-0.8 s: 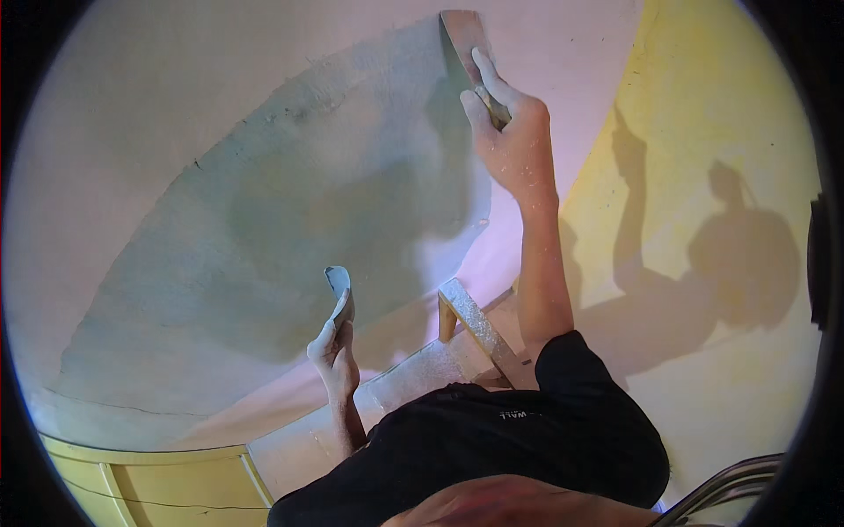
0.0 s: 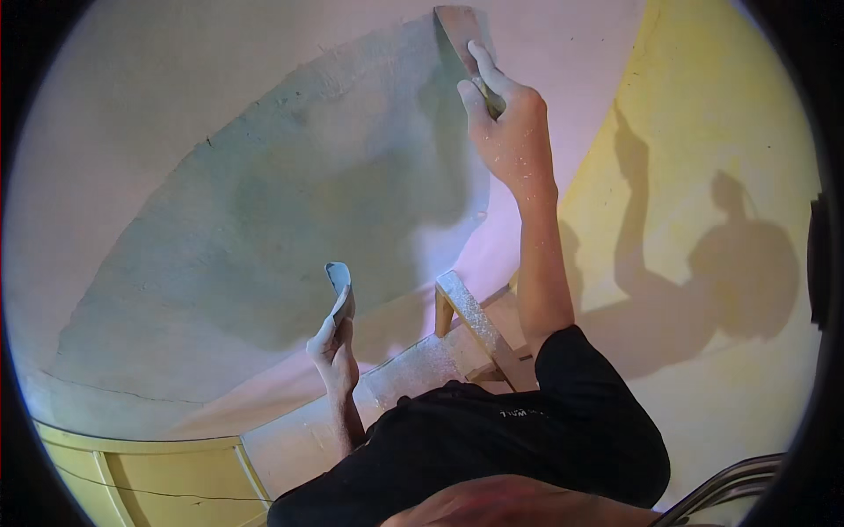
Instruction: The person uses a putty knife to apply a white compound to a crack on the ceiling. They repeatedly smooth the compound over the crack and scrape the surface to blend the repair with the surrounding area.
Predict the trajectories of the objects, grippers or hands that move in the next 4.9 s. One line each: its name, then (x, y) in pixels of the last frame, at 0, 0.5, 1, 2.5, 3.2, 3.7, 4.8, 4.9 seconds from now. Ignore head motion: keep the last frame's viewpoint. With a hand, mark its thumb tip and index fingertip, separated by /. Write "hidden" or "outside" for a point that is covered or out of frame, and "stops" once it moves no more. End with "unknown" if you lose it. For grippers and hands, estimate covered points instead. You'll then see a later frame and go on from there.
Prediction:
metal putty knife with yellow handle: (472, 62) (469, 51) (467, 52) (428, 282) (437, 294) (451, 282) (467, 285) (461, 289)
curled blue sandpaper sheet: (340, 283) (350, 282) (349, 281) (389, 234) (380, 269) (387, 284) (404, 304) (394, 302)
left hand: (346, 324)/(341, 303) (356, 319)/(352, 300) (355, 321)/(350, 297) (376, 291)/(379, 264) (384, 319)/(388, 298) (370, 321)/(375, 299) (389, 328)/(392, 320) (388, 319)/(396, 307)
right hand: (469, 94)/(475, 58) (465, 82)/(471, 50) (461, 83)/(466, 49) (448, 288)/(444, 303) (453, 289)/(451, 306) (460, 285)/(449, 305) (469, 302)/(463, 306) (464, 298)/(460, 298)

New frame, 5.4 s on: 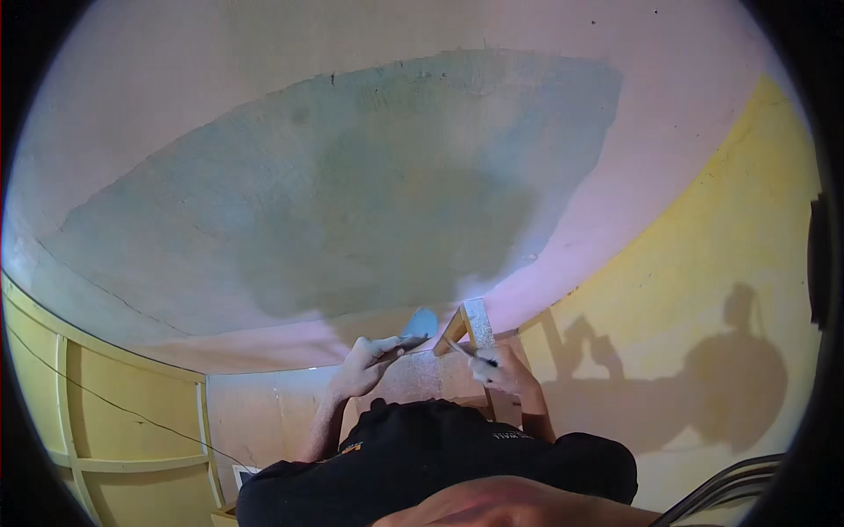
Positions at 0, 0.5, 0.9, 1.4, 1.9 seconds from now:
metal putty knife with yellow handle: (472, 356) (455, 350) (473, 328) (483, 314) (457, 332)
curled blue sandpaper sheet: (419, 328) (427, 294) (424, 289) (453, 297) (423, 296)
left hand: (401, 354)/(413, 335) (415, 326)/(423, 310) (414, 314)/(420, 300) (424, 324)/(436, 303) (406, 330)/(410, 324)
right hand: (471, 363)/(479, 374) (467, 354)/(467, 370) (484, 332)/(475, 349) (484, 319)/(477, 334) (465, 338)/(466, 354)

